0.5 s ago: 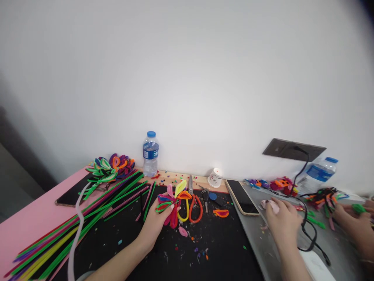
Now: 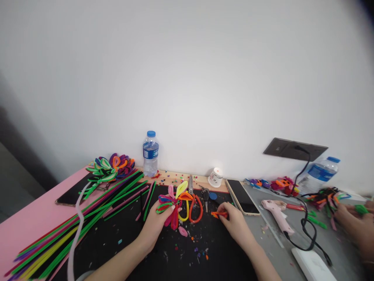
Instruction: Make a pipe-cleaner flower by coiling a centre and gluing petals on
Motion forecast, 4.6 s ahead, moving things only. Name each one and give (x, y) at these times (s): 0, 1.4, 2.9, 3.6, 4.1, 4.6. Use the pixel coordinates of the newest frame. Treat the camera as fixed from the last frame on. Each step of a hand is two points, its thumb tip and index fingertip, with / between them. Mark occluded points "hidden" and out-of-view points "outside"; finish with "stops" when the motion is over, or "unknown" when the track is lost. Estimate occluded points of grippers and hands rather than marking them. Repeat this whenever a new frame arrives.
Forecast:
multicoloured pipe-cleaner flower: (175, 204) (182, 214) stops
orange pipe-cleaner petal: (219, 214) (193, 221) stops
left hand: (175, 204)/(174, 198) (185, 213)/(183, 211) (185, 214)/(183, 211) (185, 214)/(182, 207) (186, 214)/(184, 207) (185, 215)/(184, 212)
right hand: (223, 215)/(219, 214) (202, 228)/(192, 225) (200, 227)/(190, 224) (200, 227)/(190, 223) (198, 231)/(190, 228) (200, 231)/(190, 227)

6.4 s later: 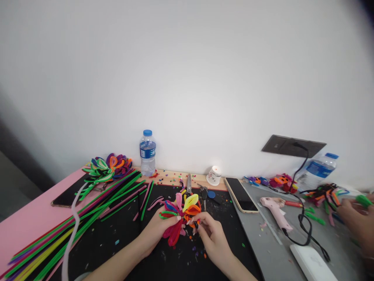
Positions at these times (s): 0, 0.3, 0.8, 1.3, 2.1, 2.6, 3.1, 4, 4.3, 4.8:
left hand: (183, 216)/(183, 210) (184, 216)/(182, 211) (186, 219)/(184, 215) (186, 221)/(184, 216) (184, 221)/(183, 218) (185, 218)/(184, 219) (184, 217)/(183, 217) (185, 216)/(183, 214) (183, 214)/(181, 214) (183, 214)/(182, 211)
right hand: (198, 224)/(193, 225) (198, 224)/(193, 226) (197, 228)/(191, 229) (197, 228)/(190, 230) (195, 230)/(188, 230) (196, 231)/(189, 230) (195, 226)/(199, 237) (194, 228)/(191, 237) stops

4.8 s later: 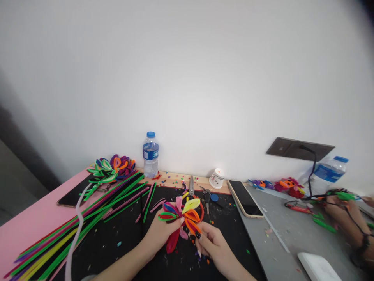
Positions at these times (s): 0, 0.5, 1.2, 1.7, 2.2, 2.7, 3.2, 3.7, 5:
multicoloured pipe-cleaner flower: (181, 219) (181, 219) (180, 218) (180, 218) (184, 227) stops
orange pipe-cleaner petal: (192, 227) (192, 227) (192, 226) (192, 225) (195, 240) (195, 241) stops
left hand: (185, 217)/(185, 213) (186, 216)/(183, 212) (184, 216)/(182, 215) (184, 216)/(183, 212) (190, 226)/(188, 222) (190, 223)/(189, 224) stops
right hand: (197, 230)/(194, 238) (199, 229)/(200, 240) (199, 228)/(198, 240) (199, 230)/(197, 242) (199, 232)/(207, 241) (199, 234)/(206, 246) (201, 232)/(201, 244) (202, 230)/(201, 243) (201, 228)/(197, 226)

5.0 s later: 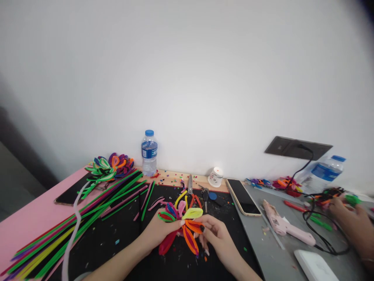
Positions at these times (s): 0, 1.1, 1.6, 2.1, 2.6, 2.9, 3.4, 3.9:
orange pipe-cleaner petal: (191, 240) (191, 237) (192, 244) (192, 240) (192, 241) (194, 244) (194, 248) (193, 248)
right hand: (199, 226)/(195, 224) (199, 222)/(198, 222) (199, 222)/(197, 227) (199, 221)/(197, 232) (200, 224)/(198, 236) (196, 230)/(190, 226) (198, 234)/(188, 230) (197, 230)/(191, 236)

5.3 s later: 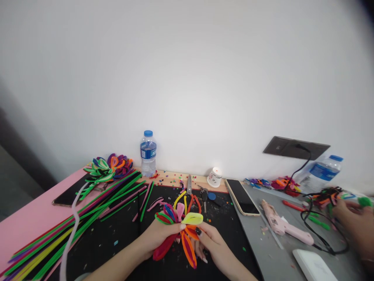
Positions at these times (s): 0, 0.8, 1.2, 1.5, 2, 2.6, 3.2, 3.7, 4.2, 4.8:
multicoloured pipe-cleaner flower: (180, 230) (179, 228) (182, 240) (182, 242) (182, 243) (182, 245) (182, 243) (182, 242) (182, 241) (183, 238)
orange pipe-cleaner petal: (189, 250) (188, 247) (186, 262) (186, 264) (184, 265) (184, 266) (184, 265) (184, 265) (184, 264) (188, 263)
left hand: (187, 224)/(187, 225) (185, 222)/(186, 221) (188, 236)/(186, 234) unknown
right hand: (197, 229)/(185, 229) (198, 231)/(198, 246) (199, 233)/(205, 238) (198, 230)/(204, 245) (199, 227)/(203, 244) (197, 230)/(197, 246) (199, 226)/(195, 246) (202, 223)/(196, 243) (203, 222)/(201, 242) (203, 223)/(210, 239)

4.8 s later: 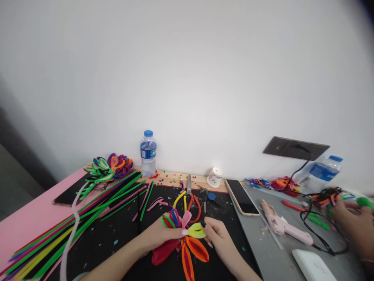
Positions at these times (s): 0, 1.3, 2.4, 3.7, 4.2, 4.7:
multicoloured pipe-cleaner flower: (182, 237) (183, 247) (187, 246) (188, 238) (186, 235) (184, 237)
orange pipe-cleaner petal: (188, 262) (183, 268) (190, 268) (172, 247) (170, 245) (167, 247)
right hand: (203, 222)/(209, 239) (198, 235)/(200, 236) (201, 225)/(202, 237) (201, 222)/(200, 221) (200, 226)/(197, 224) (199, 230)/(197, 223)

